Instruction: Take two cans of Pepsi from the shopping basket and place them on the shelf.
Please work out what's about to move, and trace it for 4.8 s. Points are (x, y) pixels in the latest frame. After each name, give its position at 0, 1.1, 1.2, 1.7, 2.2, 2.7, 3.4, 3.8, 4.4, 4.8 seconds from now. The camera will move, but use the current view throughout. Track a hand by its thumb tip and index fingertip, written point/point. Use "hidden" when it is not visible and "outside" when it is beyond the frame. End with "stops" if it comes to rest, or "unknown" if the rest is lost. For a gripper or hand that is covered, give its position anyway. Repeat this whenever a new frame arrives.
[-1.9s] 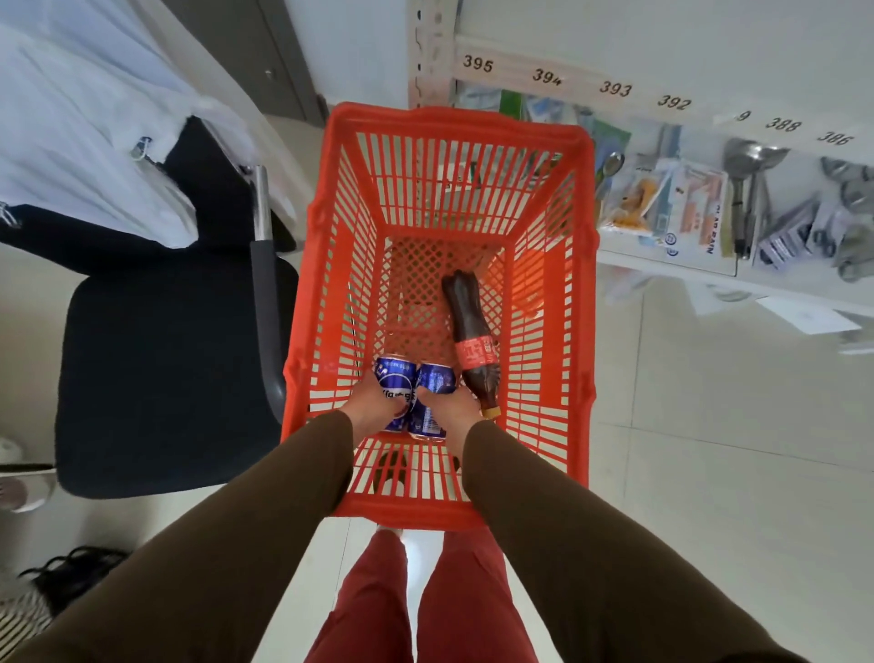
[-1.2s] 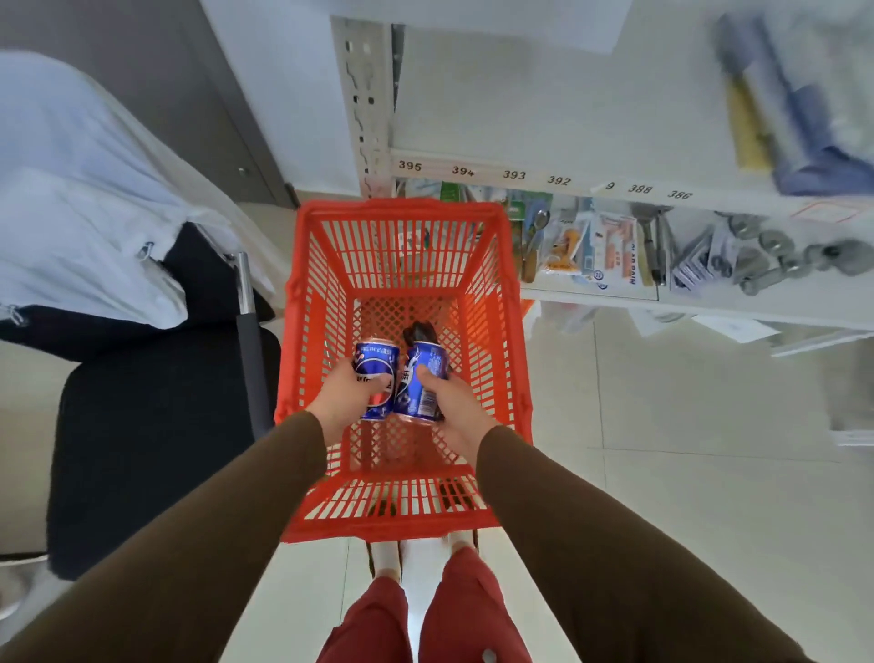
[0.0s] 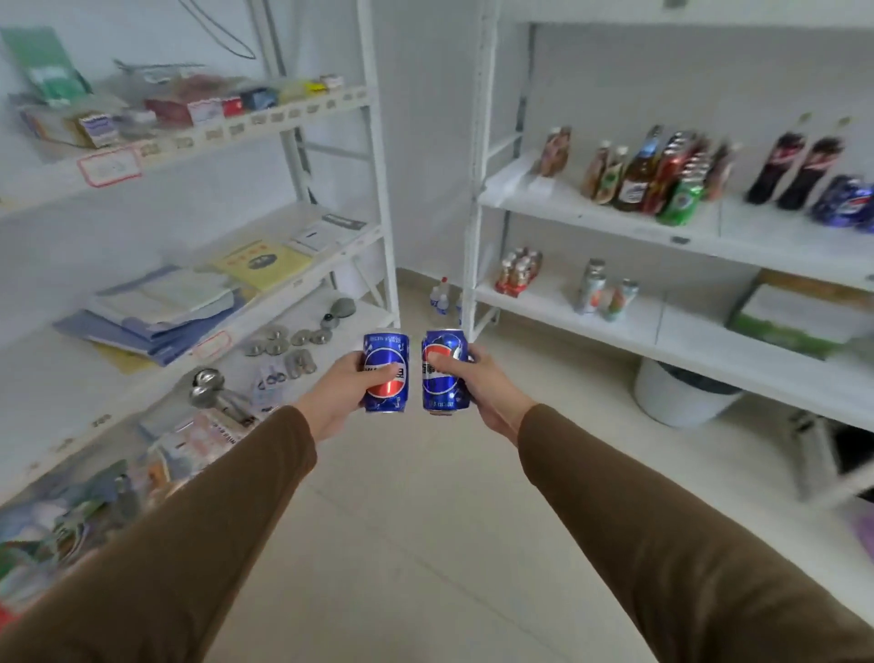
blue Pepsi can: (385, 372) (786, 233) (807, 225) (854, 214) (870, 217) (873, 215) (858, 215) (854, 215) (867, 211) (867, 211)
blue Pepsi can: (445, 370) (860, 244) outside outside outside outside outside outside outside outside
left hand: (400, 372)/(391, 360) (803, 230)/(781, 225) (823, 221)/(802, 218) (862, 220)/(842, 207) (873, 227)/(870, 200) (871, 231)/(873, 190) (869, 234)/(845, 214) (864, 234)/(839, 214) (862, 226)/(834, 194) (801, 221)/(779, 189)
right hand: (428, 359)/(442, 349) (855, 231)/(858, 238) outside outside outside outside outside outside outside (822, 200)/(834, 169)

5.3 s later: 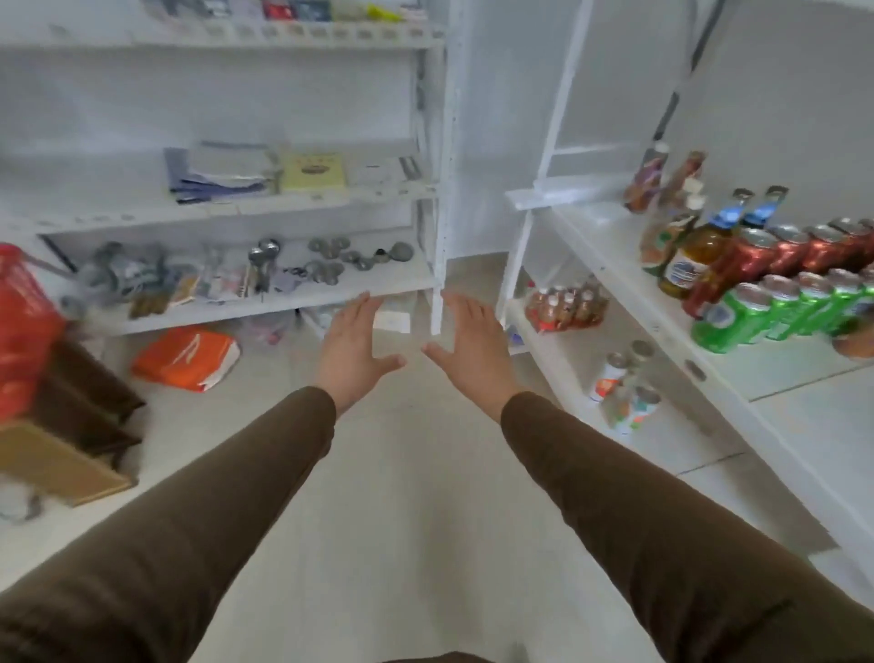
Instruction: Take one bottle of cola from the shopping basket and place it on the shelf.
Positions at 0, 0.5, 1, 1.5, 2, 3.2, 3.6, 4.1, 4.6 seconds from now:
cola bottle with yellow cap: hidden hidden outside outside outside outside outside outside (172, 341)
left hand: (404, 356)/(378, 296) (156, 333)/(106, 294) outside outside outside outside outside outside (151, 326)/(207, 286)
right hand: (424, 344)/(447, 294) (183, 314)/(188, 273) outside outside outside outside outside outside/(23, 207) (164, 313)/(213, 327)

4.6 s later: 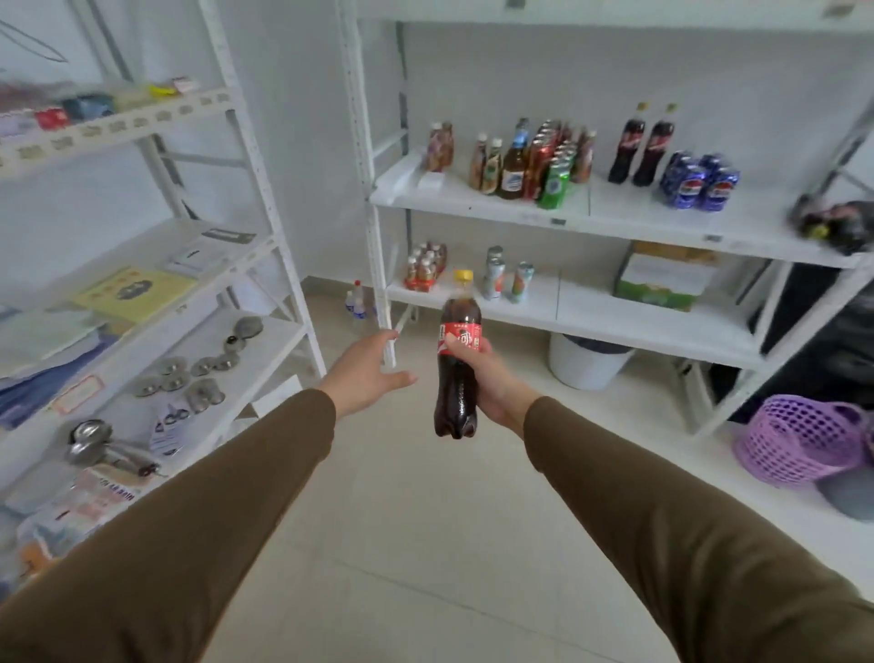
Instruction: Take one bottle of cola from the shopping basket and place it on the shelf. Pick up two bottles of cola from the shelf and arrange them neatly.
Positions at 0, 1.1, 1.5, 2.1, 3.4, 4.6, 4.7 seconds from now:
cola bottle with yellow cap: (459, 355) (667, 190) (652, 168) (629, 157) stops
cola bottle with yellow cap: (821, 219) (821, 219) (821, 219) (821, 219) (821, 219) (801, 219) (797, 218)
cola bottle with yellow cap: (854, 227) (854, 227) (854, 227) (854, 227) (854, 227) (838, 225) (835, 225)
left hand: (417, 375)/(396, 332) (634, 211)/(622, 188) (636, 189)/(620, 169) (627, 174)/(612, 158) (752, 157)/(743, 132) (792, 224)/(821, 208) (793, 227)/(818, 209)
right hand: (442, 341)/(447, 340) (663, 184)/(673, 179) (649, 166)/(657, 156) (628, 153)/(634, 146) (751, 159)/(766, 138) (829, 224)/(848, 216) (824, 223)/(845, 214)

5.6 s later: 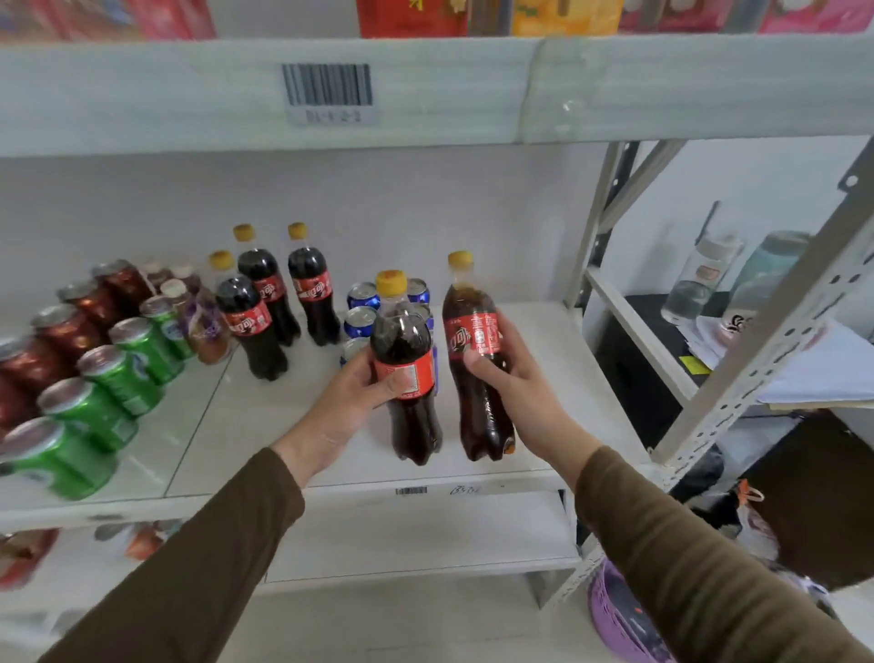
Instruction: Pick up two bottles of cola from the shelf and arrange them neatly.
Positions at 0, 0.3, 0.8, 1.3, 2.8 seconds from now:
cola bottle with yellow cap: (406, 372) (249, 385) (210, 364) (225, 355) (230, 355)
cola bottle with yellow cap: (477, 355) (330, 372) (278, 342) (288, 316) (300, 310)
left hand: (417, 373)/(416, 339) (253, 382)/(272, 354) (245, 360)/(218, 327) (249, 365)/(217, 330) (264, 366)/(218, 335)
right hand: (466, 356)/(486, 309) (313, 366)/(342, 323) (259, 350)/(284, 318) (278, 330)/(297, 296) (295, 313)/(304, 267)

